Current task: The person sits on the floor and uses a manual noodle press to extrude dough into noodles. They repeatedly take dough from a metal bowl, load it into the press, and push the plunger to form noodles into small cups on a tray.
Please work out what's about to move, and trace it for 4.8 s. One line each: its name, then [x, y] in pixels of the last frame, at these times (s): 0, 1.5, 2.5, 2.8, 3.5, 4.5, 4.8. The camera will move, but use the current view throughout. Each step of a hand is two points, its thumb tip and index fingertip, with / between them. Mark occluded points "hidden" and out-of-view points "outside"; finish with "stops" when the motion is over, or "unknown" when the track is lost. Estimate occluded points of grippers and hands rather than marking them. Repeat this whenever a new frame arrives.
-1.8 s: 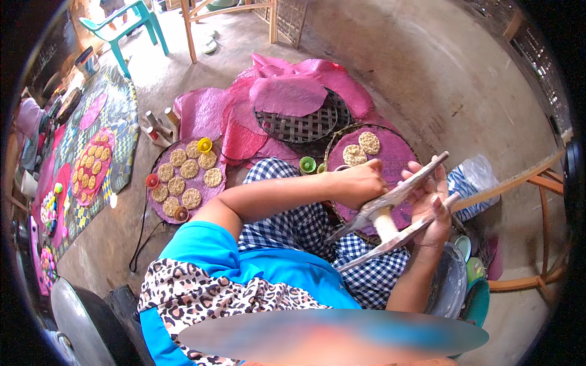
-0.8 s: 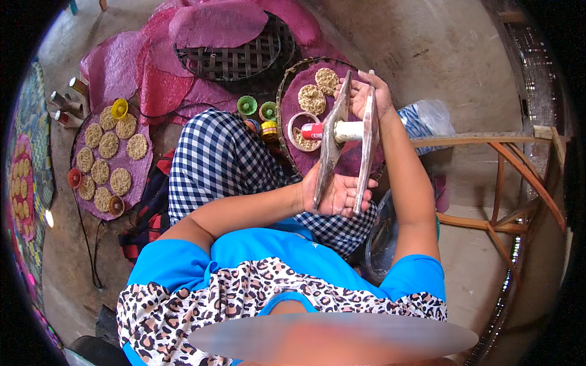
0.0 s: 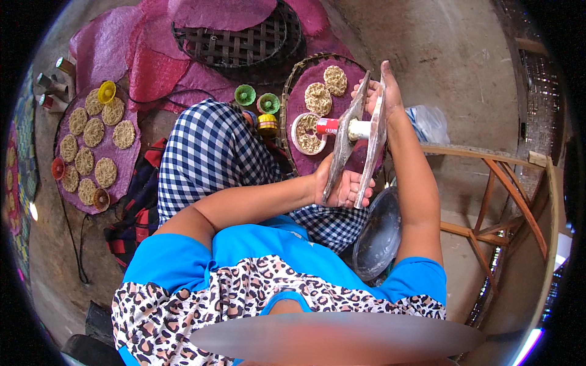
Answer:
wooden press half with red can barrel: [344, 131] [351, 132] [374, 155] [376, 160] [383, 183] [351, 172] [342, 165]
wooden press plunger: [374, 132] [380, 137] [398, 177] [400, 181] [402, 209] [374, 175] [364, 166]
white plastic ring mold: [309, 134] [309, 134] [309, 134] [309, 134] [335, 165] [328, 162] [328, 162]
left hand: [341, 144]/[371, 184] [353, 151]/[380, 195] [365, 174]/[385, 226] [365, 175]/[382, 230] [366, 192]/[376, 249] [365, 192]/[372, 214] [357, 184]/[361, 210]
right hand: [386, 62]/[362, 82] [329, 140]/[336, 123] [309, 159]/[331, 133] [307, 161]/[328, 135] [349, 164]/[350, 145] [362, 114]/[369, 114] [350, 104]/[356, 109]

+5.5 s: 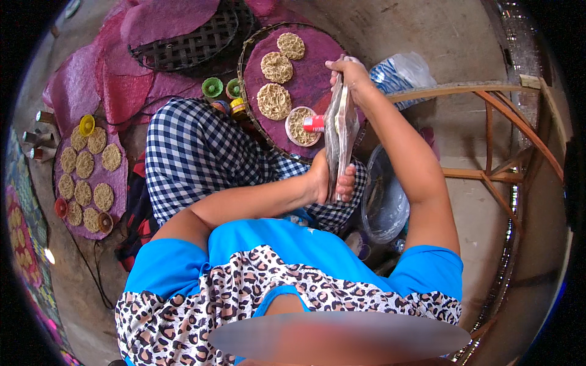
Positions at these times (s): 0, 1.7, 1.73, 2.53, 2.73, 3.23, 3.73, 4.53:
wooden press half with red can barrel: [329, 126] [159, 53] [160, 53] [163, 52] [162, 52] [163, 51] [257, 51] [378, 159]
wooden press plunger: [344, 126] [172, 44] [172, 44] [176, 43] [174, 43] [176, 42] [274, 35] [380, 174]
white plastic ring mold: [304, 126] [304, 126] [304, 126] [303, 126] [306, 127] [336, 117] [284, 98] [284, 98]
left hand: [338, 146]/[345, 172] [189, 70]/[183, 87] [188, 70]/[183, 86] [190, 70]/[187, 88] [188, 69]/[185, 88] [193, 70]/[186, 85] [253, 89]/[256, 126] [279, 134]/[255, 122]
right hand: [327, 67]/[336, 69] [302, 150]/[321, 125] [303, 151]/[321, 127] [290, 148]/[331, 107] [293, 148]/[335, 106] [321, 134]/[363, 102] [355, 123]/[366, 106] [435, 171]/[420, 147]

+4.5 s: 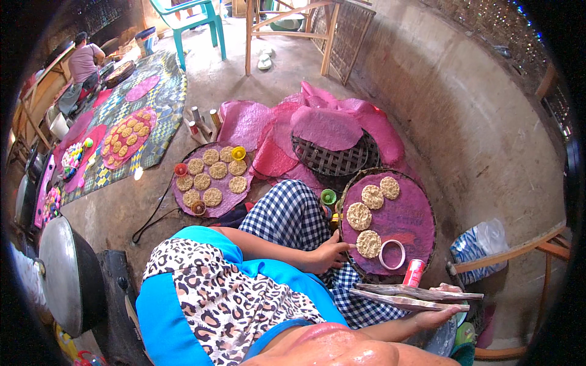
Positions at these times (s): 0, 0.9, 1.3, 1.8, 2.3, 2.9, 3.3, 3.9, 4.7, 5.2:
wooden press half with red can barrel: [414, 289] [405, 269] [418, 206] [405, 226] [408, 197] [436, 175] [394, 119] [324, 107] [318, 109] [299, 103]
wooden press plunger: [410, 303] [412, 279] [429, 212] [431, 220] [443, 243] [407, 229] [367, 194] [317, 181] [312, 183] [301, 176]
left hand: [351, 244]/[342, 232] [388, 245]/[410, 220] [414, 215]/[420, 198] [413, 224]/[420, 217] [409, 198]/[417, 189] [442, 182]/[450, 187] [399, 119]/[407, 126] [328, 110]/[340, 114] [320, 111]/[335, 114] [305, 101]/[319, 105]
right hand: [461, 310]/[456, 288] [458, 261]/[450, 253] [428, 243]/[432, 230] [417, 249]/[413, 244] [433, 259]/[422, 260] [414, 246]/[391, 241] [431, 317]/[436, 313] [404, 318]/[407, 318] [417, 323]/[419, 324] [423, 323]/[425, 321]

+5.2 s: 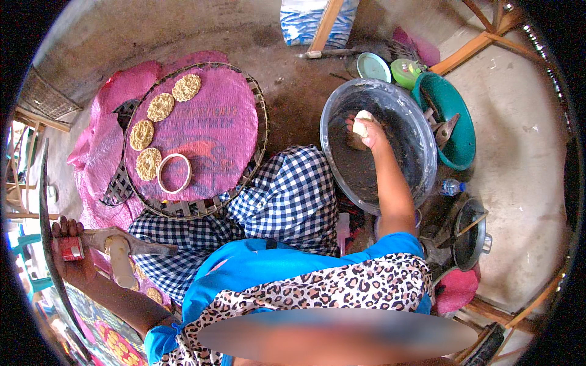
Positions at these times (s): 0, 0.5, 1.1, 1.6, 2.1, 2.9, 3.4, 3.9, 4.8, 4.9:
wooden press half with red can barrel: [56, 249] [62, 248] [69, 256] [73, 252] [76, 244] [171, 210] [176, 202] [172, 216] [194, 191] [197, 189]
wooden press plunger: [117, 246] [122, 245] [126, 255] [133, 259] [137, 260] [196, 257] [203, 249] [196, 261] [197, 238] [199, 238]
lump of dough: [362, 124] [361, 126] [344, 130] [334, 132] [325, 133] [92, 274] [120, 248] [142, 237] [160, 227] [167, 227]
left hand: [54, 244]/[56, 223] [61, 244]/[61, 220] [69, 256]/[66, 232] [78, 251]/[75, 247] [89, 244]/[82, 236] [192, 194]/[185, 170] [199, 196]/[182, 164] [189, 202]/[175, 173] [195, 191]/[182, 165] [198, 189]/[184, 165]
right hand: [356, 117]/[357, 112] [353, 125]/[369, 106] [348, 131]/[367, 105] [327, 125]/[344, 106] [307, 142]/[358, 97] [116, 237]/[92, 151] [141, 234]/[121, 170] [155, 236]/[134, 181] [185, 216]/[175, 171] [190, 217]/[180, 178]

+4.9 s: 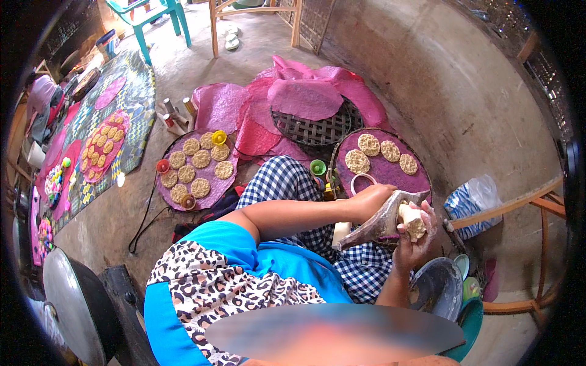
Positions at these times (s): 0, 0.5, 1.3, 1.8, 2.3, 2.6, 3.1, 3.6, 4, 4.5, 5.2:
wooden press half with red can barrel: [388, 218] [386, 223] [385, 164] [389, 159] [384, 166] [377, 178] [383, 191] [400, 204] [412, 203] [386, 193] [384, 186]
wooden press plunger: [342, 232] [338, 238] [357, 214] [374, 220] [395, 239] [402, 227] [406, 220] [407, 234] [437, 227] [411, 189] [405, 181]
lump of dough: [412, 221] [411, 227] [406, 164] [403, 154] [400, 160] [382, 180] hidden hidden hidden hidden hidden
left hand: [391, 219]/[398, 202] [390, 222]/[396, 209] [408, 197]/[415, 175] [407, 187]/[417, 177] [404, 176]/[408, 159] [376, 192]/[383, 176] [364, 195]/[380, 183] [387, 202]/[404, 192] [394, 211]/[412, 268] [391, 204]/[410, 219] [385, 196]/[403, 216]
right hand: [400, 228]/[421, 212] [411, 240]/[421, 219] [424, 279]/[426, 284] [461, 270]/[461, 265] [420, 221]/[400, 204] [426, 215]/[411, 206] [406, 216]/[433, 200] [449, 200]/[447, 169] [474, 169]/[448, 150] [408, 138]/[402, 159] [406, 124]/[397, 150]

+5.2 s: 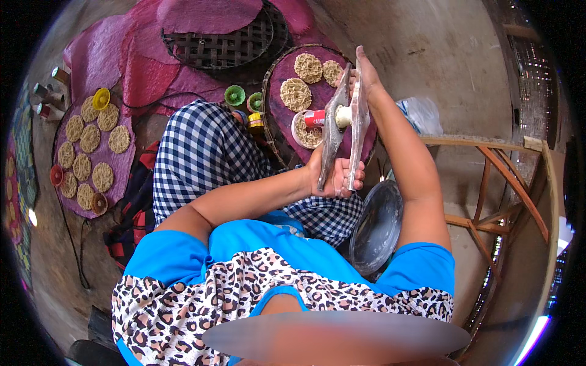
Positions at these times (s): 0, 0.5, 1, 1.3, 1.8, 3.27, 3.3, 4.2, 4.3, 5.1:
wooden press half with red can barrel: [331, 121] [338, 137] [344, 139] [329, 135] [227, 37] [211, 41] [211, 41] [225, 60] [233, 61] [370, 168]
wooden press plunger: [357, 117] [360, 137] [367, 141] [347, 122] [245, 26] [227, 27] [228, 27] [244, 49] [253, 48] [380, 185]
white plastic ring mold: [309, 129] [309, 129] [309, 129] [309, 129] [309, 129] [334, 110] [333, 108] [325, 99] stops
left hand: [333, 135]/[361, 166] [345, 156]/[359, 183] [345, 160]/[356, 190] [341, 155]/[340, 174] [248, 56]/[255, 66] [233, 57]/[253, 66] [234, 57]/[253, 66] [249, 63]/[262, 87] [256, 69]/[269, 94] [355, 170]/[345, 219]
right hand: [360, 45]/[342, 72] [365, 62]/[350, 84] [398, 71]/[359, 81] [361, 110]/[333, 104] [319, 139]/[324, 121] [322, 119]/[360, 102] [323, 116]/[365, 99] [266, 191]/[265, 182] [265, 189]/[266, 181] [373, 206]/[372, 203]

